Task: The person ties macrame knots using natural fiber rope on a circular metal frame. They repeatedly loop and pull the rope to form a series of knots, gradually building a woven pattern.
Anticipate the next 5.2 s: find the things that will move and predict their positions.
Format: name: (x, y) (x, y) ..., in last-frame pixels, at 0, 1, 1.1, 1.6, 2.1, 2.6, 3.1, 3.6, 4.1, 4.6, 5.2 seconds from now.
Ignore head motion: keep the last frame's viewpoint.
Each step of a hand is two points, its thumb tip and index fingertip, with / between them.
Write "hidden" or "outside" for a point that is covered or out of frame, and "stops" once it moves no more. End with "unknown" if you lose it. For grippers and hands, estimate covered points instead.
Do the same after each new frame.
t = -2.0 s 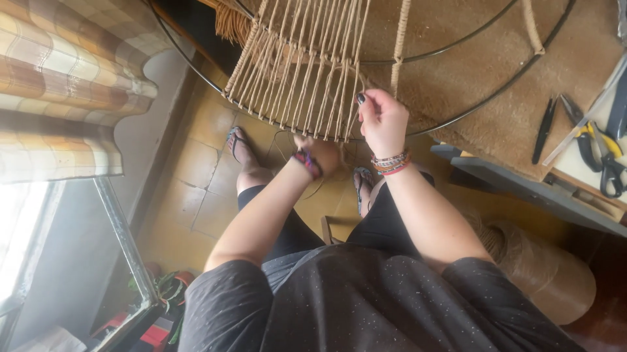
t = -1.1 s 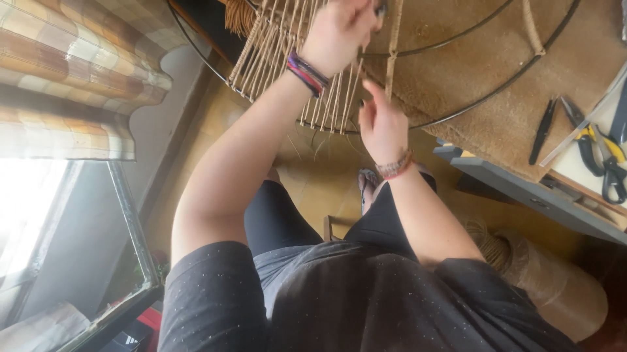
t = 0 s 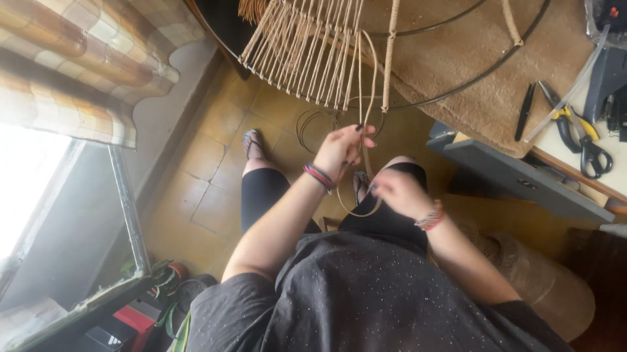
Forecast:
long working strand of tan fiber rope: (368, 166) (348, 126) (350, 137) (371, 136) (362, 159) (369, 142) (357, 136) (363, 138) (366, 146) (364, 161) (352, 95)
left hand: (357, 130)/(365, 129) (345, 132)/(353, 138) (343, 135)/(344, 138) (347, 145)/(341, 138) (343, 141)/(341, 134) (347, 131)/(352, 140) (347, 133)/(345, 140) (351, 143)/(343, 135) (347, 141)/(338, 134) (343, 142)/(333, 107) (366, 115)/(354, 83)
right hand: (376, 183)/(378, 186) (367, 187)/(365, 194) (366, 174)/(361, 169) (369, 154)/(355, 133) (368, 145)/(358, 150) (361, 183)/(364, 190) (360, 179)/(355, 172) (371, 150)/(359, 127) (385, 135)/(373, 132) (398, 112)/(373, 106) (450, 21)/(429, 26)

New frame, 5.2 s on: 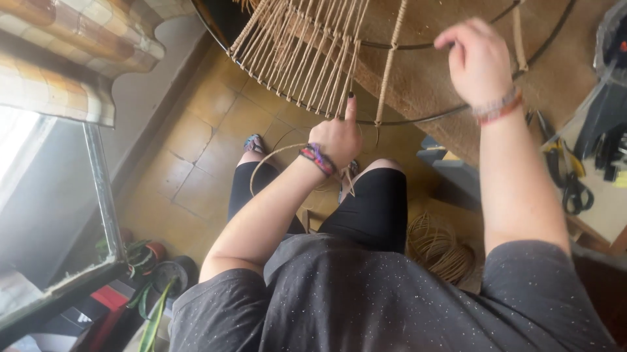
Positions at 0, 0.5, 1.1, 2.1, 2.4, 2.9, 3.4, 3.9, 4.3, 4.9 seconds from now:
long working strand of tan fiber rope: (348, 108) (366, 70) outside outside outside outside (405, 35) (345, 114) (342, 130) (344, 117)
left hand: (360, 131)/(351, 95) (392, 103)/(368, 62) outside outside outside (362, 22)/(372, 29) (330, 92)/(327, 124) (343, 94)/(341, 97) (341, 94)/(344, 102) (338, 118)/(329, 104)
right hand: (460, 46)/(437, 48) (371, 48)/(364, 62) outside outside outside outside outside (362, 134)/(358, 131) (339, 181)/(332, 171) (374, 108)/(362, 80)

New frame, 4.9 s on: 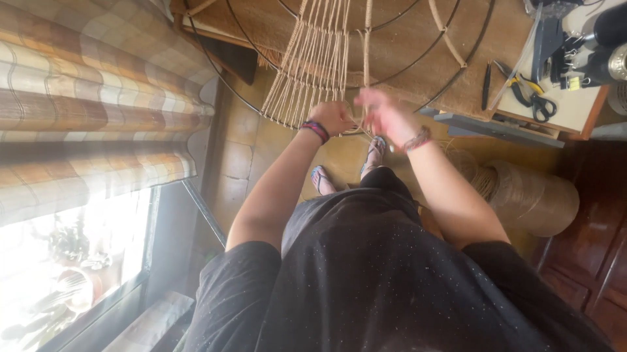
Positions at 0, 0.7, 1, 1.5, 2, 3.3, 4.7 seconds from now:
long working strand of tan fiber rope: (359, 125) (355, 128) (359, 113) (367, 123) (355, 130) (357, 112) (353, 69)
left hand: (354, 125)/(345, 118) (343, 105)/(356, 116) (352, 119)/(347, 116) (354, 110)/(358, 113) (348, 105)/(358, 114) (337, 101)/(347, 114) (347, 117)/(349, 81)
right hand: (375, 119)/(363, 104) (370, 152)/(367, 153) (378, 107)/(370, 111) (370, 134)/(368, 137) (370, 161)/(372, 166) outside/(371, 14) (356, 66)/(356, 64)

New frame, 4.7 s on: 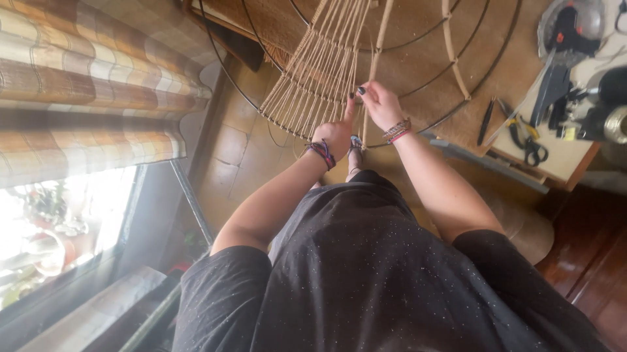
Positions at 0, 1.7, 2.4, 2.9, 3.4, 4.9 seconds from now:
long working strand of tan fiber rope: (357, 90) outside (373, 63) (368, 81) (384, 54) (364, 121)
left hand: (342, 136)/(350, 101) outside (374, 51)/(377, 67) (372, 71)/(364, 87) (373, 64)/(364, 81) (360, 77)/(365, 75)
right hand: (360, 88)/(360, 86) outside unknown

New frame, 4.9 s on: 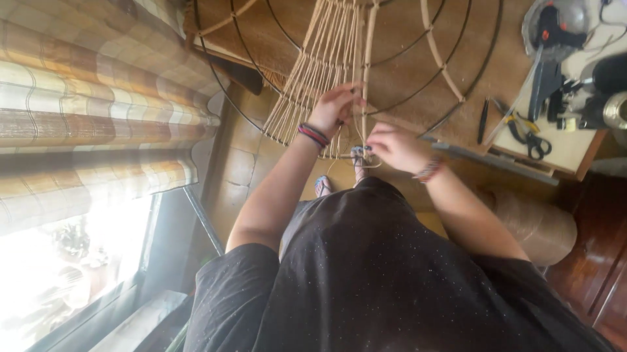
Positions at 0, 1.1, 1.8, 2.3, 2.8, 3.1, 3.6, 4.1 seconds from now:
long working strand of tan fiber rope: (361, 127) (362, 119) (357, 121) (360, 121) (359, 114) (370, 111) (359, 115) (354, 110)
left hand: (352, 88)/(356, 85) (344, 97)/(352, 108) (347, 106)/(343, 102) (354, 105)/(351, 103) (345, 100)/(355, 102) (345, 112)/(341, 99) (346, 110)/(343, 100) (338, 104)/(340, 87)
right hand: (374, 145)/(371, 145) (359, 174)/(355, 180) (372, 107)/(362, 107) (373, 127)/(367, 128) (372, 158)/(371, 166) (383, 96)/(368, 96) (368, 102)/(365, 101) (369, 139)/(368, 145)

